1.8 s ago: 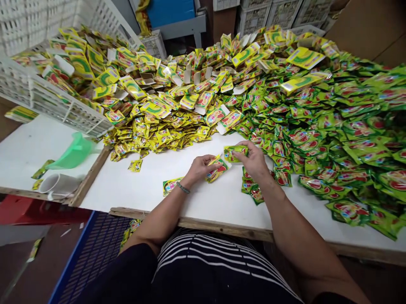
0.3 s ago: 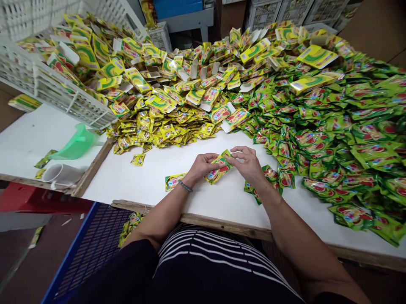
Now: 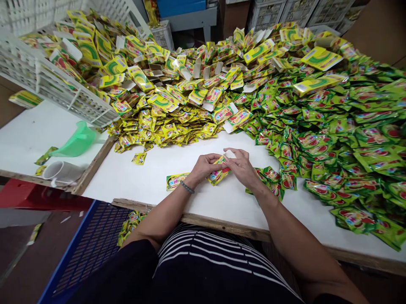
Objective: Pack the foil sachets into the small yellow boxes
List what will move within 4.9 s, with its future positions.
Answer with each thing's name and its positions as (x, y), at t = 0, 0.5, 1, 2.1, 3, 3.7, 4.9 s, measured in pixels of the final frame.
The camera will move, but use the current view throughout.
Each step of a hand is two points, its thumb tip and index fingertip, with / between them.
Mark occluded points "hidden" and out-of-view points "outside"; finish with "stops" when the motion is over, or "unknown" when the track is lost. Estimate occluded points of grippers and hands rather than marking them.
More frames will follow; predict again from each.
small yellow box: (218, 174) (217, 166) (220, 163) (216, 166) (170, 193) stops
green foil sachet: hidden hidden hidden hidden (240, 160) (255, 147) (259, 145)
left hand: (229, 166)/(226, 160) (223, 155)/(217, 145) (227, 161)/(222, 148) (220, 154)/(216, 151) (187, 157)/(184, 153) unknown
right hand: (225, 158)/(222, 167) (226, 156)/(225, 152) (228, 153)/(227, 146) (222, 162)/(218, 154) (238, 159)/(239, 160) (253, 141)/(252, 146) (257, 140)/(256, 140)

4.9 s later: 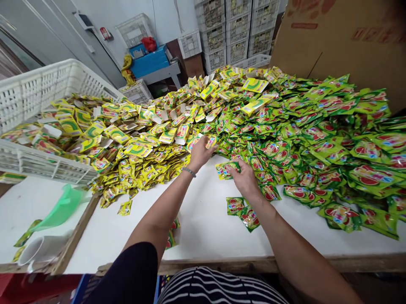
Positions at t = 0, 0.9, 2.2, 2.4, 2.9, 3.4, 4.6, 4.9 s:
small yellow box: (209, 144) (207, 191) (207, 202) (207, 204) (207, 206) (202, 202) (198, 207) (199, 208)
green foil sachet: (231, 169) (232, 172) (217, 185) (213, 187) hidden hidden hidden hidden
small yellow foil sachet: (222, 171) (224, 176) (211, 188) hidden hidden hidden hidden hidden
left hand: (219, 148)/(212, 142) (208, 203)/(206, 184) (209, 193)/(208, 190) (212, 197)/(211, 189) (211, 195)/(210, 187) (202, 190)/(200, 184) (198, 193)/(198, 184) (201, 192)/(199, 182)
right hand: (227, 166)/(228, 165) (226, 170)/(229, 168) (213, 186)/(216, 185) (213, 187)/(213, 179) (208, 188)/(206, 177) (204, 190)/(206, 192) (202, 198)/(198, 193) (200, 198)/(196, 186)

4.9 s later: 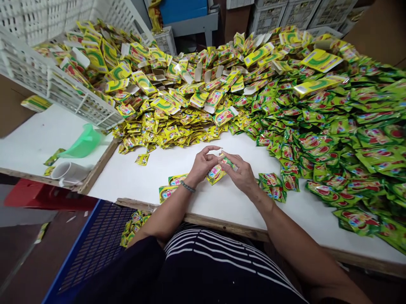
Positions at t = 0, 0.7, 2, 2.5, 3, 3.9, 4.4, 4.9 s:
small yellow box: (178, 180) (178, 180) (195, 167) hidden hidden hidden hidden hidden
small yellow box: (167, 193) (167, 193) (196, 175) hidden hidden hidden hidden hidden
small yellow box: (216, 172) (181, 185) (195, 163) hidden hidden hidden hidden hidden
small yellow box: (225, 116) (225, 116) (225, 116) (225, 116) (221, 115) (226, 163) (217, 177) (203, 169)
green foil sachet: (267, 180) (267, 180) (267, 180) (236, 177) (234, 163) (246, 152) (225, 166) (207, 155)
left hand: (226, 157)/(222, 150) (180, 206)/(180, 184) (201, 183)/(192, 166) (126, 193)/(114, 179) (219, 122)/(215, 111) (227, 169)/(222, 157) (226, 172)/(219, 164) (209, 158)/(205, 157)
right hand: (221, 163)/(219, 152) (239, 155)/(237, 153) (224, 162)/(225, 149) (235, 174)/(238, 172) (239, 164)/(236, 163) (244, 148)/(244, 150) (224, 161)/(226, 161) (220, 138)/(228, 138)

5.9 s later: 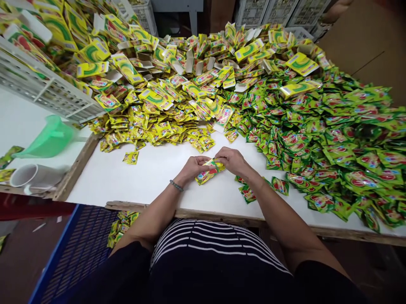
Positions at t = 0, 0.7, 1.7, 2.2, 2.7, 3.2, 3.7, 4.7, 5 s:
small yellow box: (207, 174) (207, 169) (207, 163) (211, 166) (203, 167) (178, 183) stops
small yellow box: (224, 116) (224, 116) (224, 116) (224, 116) (224, 116) (224, 116) (224, 116) (224, 112) (226, 106)
green foil sachet: hidden (247, 176) (247, 176) (247, 176) (247, 176) (235, 160) (243, 151) (259, 142) (258, 142)
small yellow foil sachet: hidden hidden hidden hidden (206, 143) (206, 143) (217, 151) (243, 146) (242, 146)
left hand: (216, 168)/(213, 163) (215, 162)/(209, 155) (209, 154)/(206, 149) (212, 158)/(208, 154) (206, 155)/(202, 153) (201, 146)/(196, 146) (218, 150)/(210, 141) (228, 119)/(229, 113) (227, 115)/(233, 116)
right hand: (218, 160)/(215, 162) (217, 153)/(217, 148) (211, 157)/(210, 151) (215, 156)/(213, 155) (206, 165)/(205, 155) (232, 164)/(233, 164) (233, 150)/(235, 154) (248, 141)/(251, 141) (245, 142)/(246, 139)

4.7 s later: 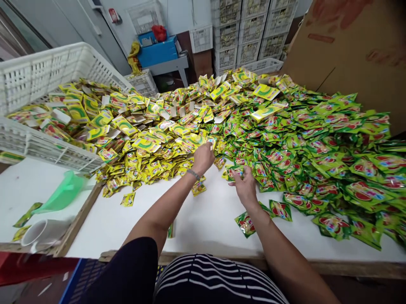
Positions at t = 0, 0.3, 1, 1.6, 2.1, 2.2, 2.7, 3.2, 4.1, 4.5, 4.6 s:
small yellow box: (210, 144) (212, 137) (211, 186) (215, 197) (213, 197) (215, 199) (215, 200) (211, 204) stops
green foil sachet: (236, 173) (237, 173) (232, 180) (225, 182) (225, 183) (225, 187) (216, 183) (214, 189) (215, 190) (215, 189) (219, 186)
small yellow foil sachet: (228, 175) (228, 175) (225, 181) (221, 184) (219, 185) (221, 189) hidden hidden hidden hidden hidden
left hand: (211, 151)/(213, 145) (212, 147)/(219, 146) (214, 185)/(209, 182) (220, 190)/(221, 189) (217, 192)/(218, 189) (218, 194)/(219, 193) (220, 196)/(221, 187) (216, 199)/(218, 190) stops
right hand: (232, 170)/(238, 168) (230, 171)/(234, 167) (230, 174)/(232, 177) (226, 179)/(226, 175) (228, 181)/(227, 180) (226, 184)/(225, 184) (221, 178)/(224, 178) (217, 187)/(221, 185) (220, 189)/(223, 180) stops

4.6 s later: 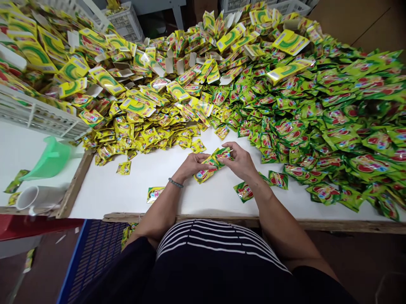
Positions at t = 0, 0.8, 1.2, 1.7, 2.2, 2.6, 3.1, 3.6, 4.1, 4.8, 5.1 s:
small yellow box: (206, 172) (208, 174) (204, 171) (204, 171) (207, 166) (207, 166) (207, 170) (201, 170) (151, 205) stops
green foil sachet: (223, 155) (220, 159) (215, 156) (211, 158) hidden hidden hidden hidden hidden hidden hidden
green foil sachet: (244, 191) (244, 191) (244, 191) (244, 191) (244, 191) (244, 191) (244, 191) (244, 191) (238, 186) (231, 153) (233, 148)
small yellow foil sachet: hidden hidden hidden hidden hidden hidden hidden hidden (196, 159) (216, 146) (221, 152)
left hand: (215, 170)/(217, 160) (219, 171)/(219, 161) (217, 165)/(217, 156) (216, 163)/(212, 154) (216, 161)/(212, 149) (212, 157)/(204, 149) (216, 161)/(212, 151) (210, 154)/(210, 149) (178, 177)/(180, 175) (218, 151)/(208, 145) (223, 159)/(220, 147)
right hand: (220, 159)/(221, 148) (221, 164)/(219, 152) (218, 157)/(221, 149) (217, 155)/(215, 147) (215, 153)/(217, 156) (217, 153)/(212, 156) (216, 155)/(214, 154) (211, 159)/(207, 150) (238, 190)/(234, 181) (225, 150)/(230, 145) (224, 149)/(229, 143)

